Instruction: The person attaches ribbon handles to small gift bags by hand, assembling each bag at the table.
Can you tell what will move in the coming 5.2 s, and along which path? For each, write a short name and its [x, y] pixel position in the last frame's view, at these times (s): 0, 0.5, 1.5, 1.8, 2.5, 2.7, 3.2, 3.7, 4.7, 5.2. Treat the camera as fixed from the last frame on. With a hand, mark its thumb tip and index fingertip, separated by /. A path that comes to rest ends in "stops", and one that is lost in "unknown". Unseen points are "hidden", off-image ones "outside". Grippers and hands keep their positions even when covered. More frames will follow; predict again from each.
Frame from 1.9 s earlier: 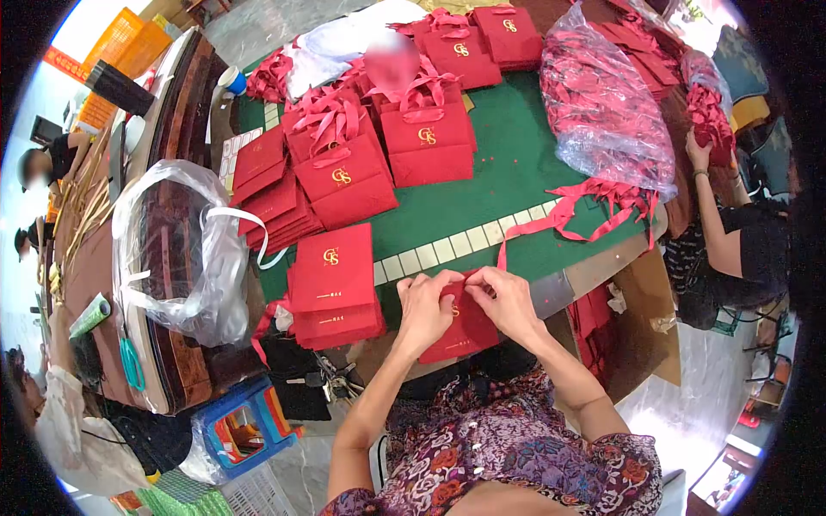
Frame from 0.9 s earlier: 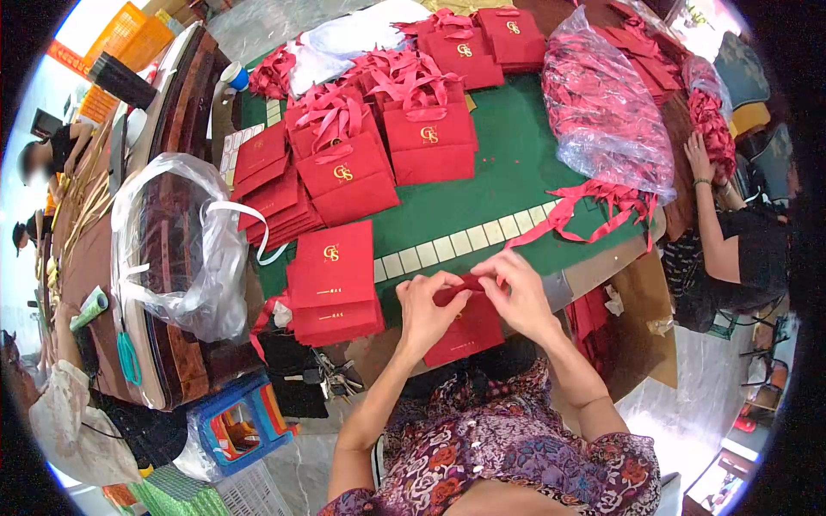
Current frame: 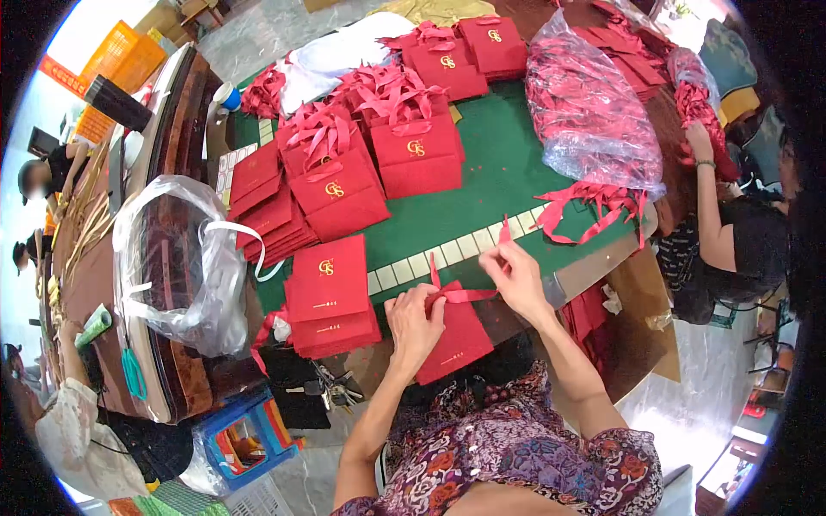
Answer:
red gift bag with gold logo: [450, 335] [436, 346] [442, 340] [456, 340] [475, 334] [480, 335] [481, 340] [470, 369] [464, 365] [458, 352]
red ribbon handle: [470, 294] [481, 290] [444, 289] [456, 287] [460, 283] [460, 285] [461, 301] [461, 302] [455, 348] [451, 336]
left hand: [442, 299]/[435, 292] [456, 279]/[450, 294] [418, 329]/[411, 302] [436, 328]/[430, 305] [428, 325]/[438, 311] [432, 327]/[442, 315] [431, 334]/[440, 323] [450, 346]/[445, 334] [436, 338]/[431, 331] [436, 300]/[426, 298]
right hand: [485, 259]/[488, 257] [458, 329]/[451, 314] [447, 322]/[442, 305] [456, 322]/[457, 317] [453, 332]/[460, 329] [452, 333]/[461, 330] [446, 343]/[455, 337] [458, 337]/[459, 330] [455, 289]/[459, 283] [451, 289]/[459, 282]

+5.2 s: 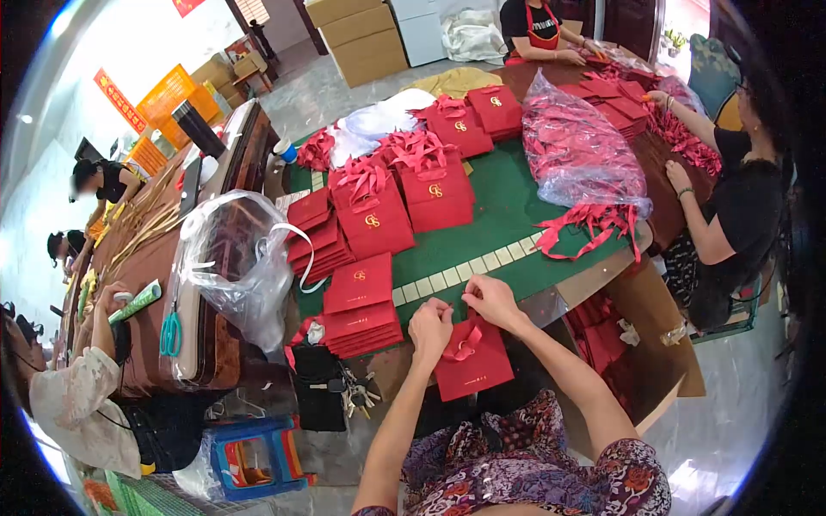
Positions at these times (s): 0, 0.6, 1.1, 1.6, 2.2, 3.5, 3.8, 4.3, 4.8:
red gift bag with gold logo: [471, 359] [474, 352] [466, 344] [438, 310] [459, 321] [463, 326] [463, 332] [468, 337] [468, 347]
red ribbon handle: [465, 343] [466, 336] [474, 286] [440, 271] [442, 273] [439, 273] [440, 279] [442, 282] [447, 290]
red ribbon handle: hidden hidden hidden [552, 233] [542, 268] [514, 285] [516, 283] [517, 282] [510, 326]
left hand: [451, 310]/[443, 309] [452, 311]/[452, 304] [456, 371]/[439, 334] [444, 346]/[451, 329] [490, 342]/[487, 328] [458, 302]/[449, 289] [460, 306]/[453, 294] [458, 309]/[460, 301] [471, 323]/[467, 316]
right hand: [464, 300]/[471, 295] [463, 295]/[462, 295] [474, 256]/[474, 257] [543, 248]/[557, 230] [505, 297]/[498, 291] [479, 303]/[478, 297] [472, 304]/[474, 298] [469, 306]/[473, 299] [467, 310]/[476, 309]

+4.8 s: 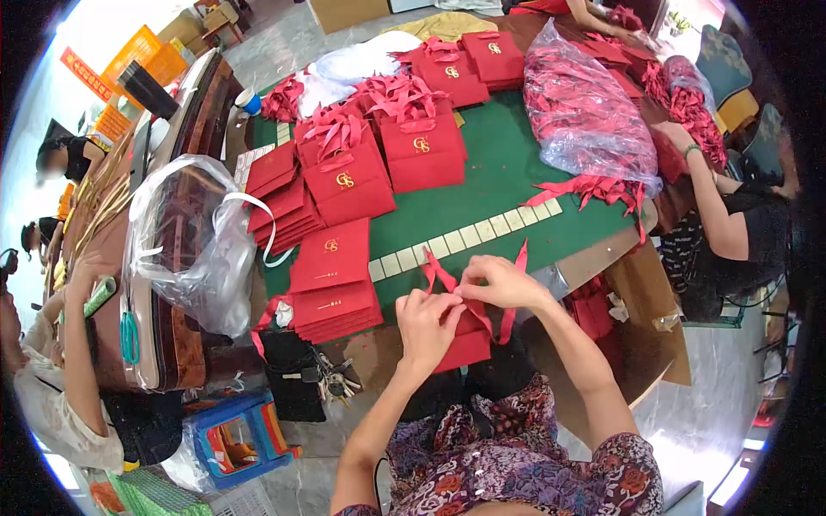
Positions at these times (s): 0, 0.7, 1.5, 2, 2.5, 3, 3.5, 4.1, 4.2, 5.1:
red gift bag with gold logo: [460, 338] [452, 327] [440, 313] [439, 316] [467, 320] [471, 321] [475, 318] [472, 327] [478, 331] [469, 325]
red ribbon handle: [436, 268] [421, 263] [417, 257] [415, 256] [441, 256] [447, 258] [444, 256] [444, 257] [452, 254] [445, 264]
red ribbon handle: [508, 313] [468, 298] [457, 281] [440, 263] [462, 264] [468, 266] [465, 262] [465, 262] [472, 259] [472, 313]
left hand: [464, 309]/[459, 301] [448, 295]/[439, 288] [439, 310]/[437, 296] [422, 310]/[416, 292] [431, 308]/[427, 294] [438, 307]/[437, 297] [436, 296]/[435, 291] [448, 307]/[437, 297] [453, 307]/[445, 299] [438, 287]/[432, 283]
right hand: [459, 294]/[468, 290] [485, 247]/[491, 248] [448, 324]/[453, 313] [442, 311]/[442, 305] [448, 301]/[451, 295] [454, 302]/[461, 296] [450, 305]/[457, 300] [459, 293]/[457, 283] [456, 289]/[458, 284] [466, 241]/[473, 240]

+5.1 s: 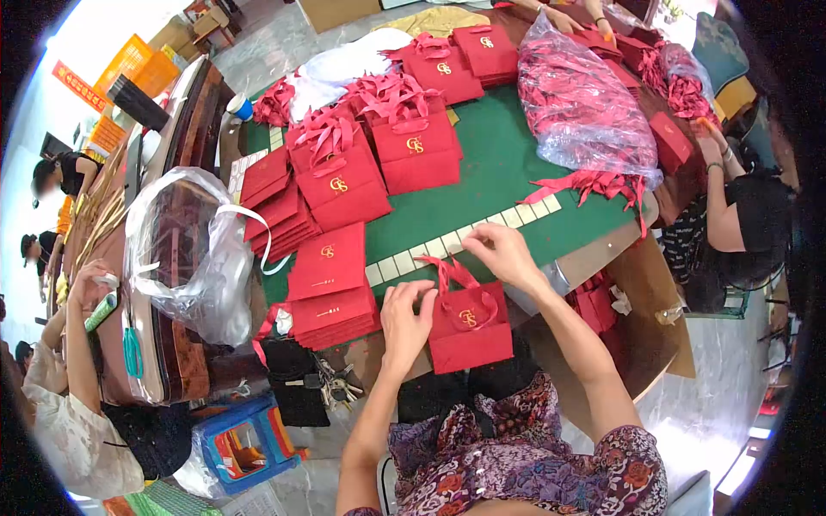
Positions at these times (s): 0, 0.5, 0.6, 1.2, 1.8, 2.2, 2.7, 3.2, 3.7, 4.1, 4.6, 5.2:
red gift bag with gold logo: [469, 328] [468, 327] [468, 328] [462, 317] [447, 259] [498, 94] [487, 126] stops
red gift bag with gold logo: [328, 261] [328, 261] [328, 261] [328, 261] [328, 261] [328, 261] [328, 261] [373, 264] [470, 270] [470, 271] [470, 280] [457, 300]
red ribbon handle: [443, 267] [437, 260] [436, 258] [455, 247] hidden hidden hidden hidden hidden hidden hidden hidden
red ribbon handle: [471, 316] [470, 311] [471, 312] [471, 254] [435, 213] [496, 62] [484, 91] stops
bunch of red ribbons: [583, 186] [583, 186] [583, 186] [583, 186] [583, 186] [583, 186] [583, 186] [583, 186] [591, 186] [587, 186] [530, 189] [504, 192]
left hand: [436, 291]/[429, 287] [438, 272]/[434, 268] [442, 271]/[438, 267] [436, 307]/[419, 279] [416, 258]/[392, 234] [437, 258]/[427, 232] [347, 286]/[305, 261] [398, 309]/[383, 287] [454, 312]/[447, 283] [449, 294]/[442, 268] [468, 276]/[446, 239] [454, 297]/[433, 259]
right hand: [463, 244]/[470, 242] [455, 260]/[456, 258] [451, 263]/[446, 259] [465, 213]/[461, 215] [478, 246]/[473, 229] [529, 91]/[535, 78] [500, 126]/[505, 109] [397, 256]/[404, 237] [562, 192]/[602, 173] [581, 194]/[587, 171] [492, 226]/[485, 197] [497, 249]/[487, 240]

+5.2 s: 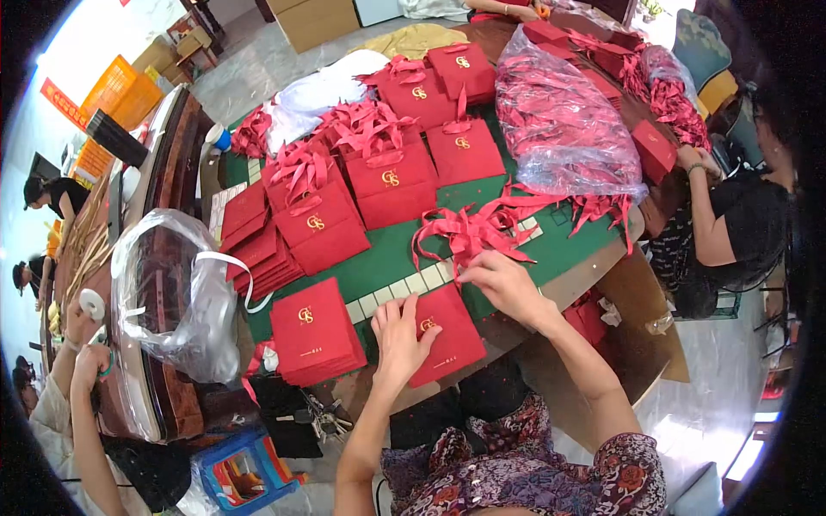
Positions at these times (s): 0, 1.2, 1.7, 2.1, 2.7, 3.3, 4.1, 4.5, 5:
red gift bag with gold logo: [439, 334] [439, 344] [441, 344] [448, 350] [443, 345] [439, 356] [416, 343] [412, 341] [432, 354]
red ribbon handle: [460, 266] [465, 283] [467, 285] [447, 308] [462, 319] [442, 309] [425, 315] [423, 317] [432, 311]
left hand: [436, 331]/[413, 295] [430, 323]/[431, 306] [436, 321]/[427, 306] [446, 321]/[436, 314] [446, 320]/[436, 318] [430, 323]/[416, 322] [433, 344]/[435, 336] [432, 357]/[435, 348] [411, 347]/[405, 326]
right hand: [476, 283]/[466, 275] [444, 315]/[455, 313] [445, 315]/[450, 311] [446, 297]/[450, 292] [440, 310]/[442, 312] [458, 303]/[451, 307] [447, 352]/[442, 342] [436, 351]/[434, 339] [434, 336]/[431, 328]

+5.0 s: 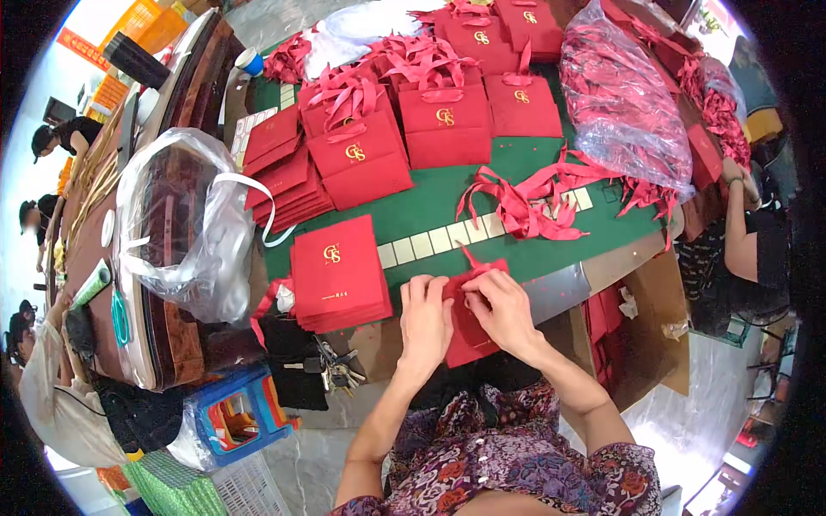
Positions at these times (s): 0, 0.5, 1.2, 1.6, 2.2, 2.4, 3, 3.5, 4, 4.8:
red gift bag with gold logo: [472, 315] [490, 317] [501, 283] [508, 281] [513, 319] [516, 319] [501, 322] [500, 322] [495, 294] [436, 301]
red ribbon handle: [475, 267] [483, 267] [479, 263] [483, 259] [491, 319] [492, 320] [485, 299] [490, 302] [501, 269] [433, 256]
left hand: [445, 303]/[443, 279] [448, 298]/[459, 288] [447, 295]/[455, 283] [462, 297]/[463, 283] [473, 309]/[479, 293] [480, 310]/[486, 296] [461, 279]/[456, 270] [472, 261]/[464, 261] [474, 294]/[453, 262] [431, 350]/[438, 314]
right hand: [473, 295]/[472, 285] [471, 309]/[475, 299] [469, 301]/[478, 298] [474, 297]/[475, 288] [478, 287]/[485, 285] [481, 289]/[496, 285] [477, 244]/[486, 240] [481, 252]/[482, 246] [517, 217]/[511, 220] [481, 224]/[474, 218]

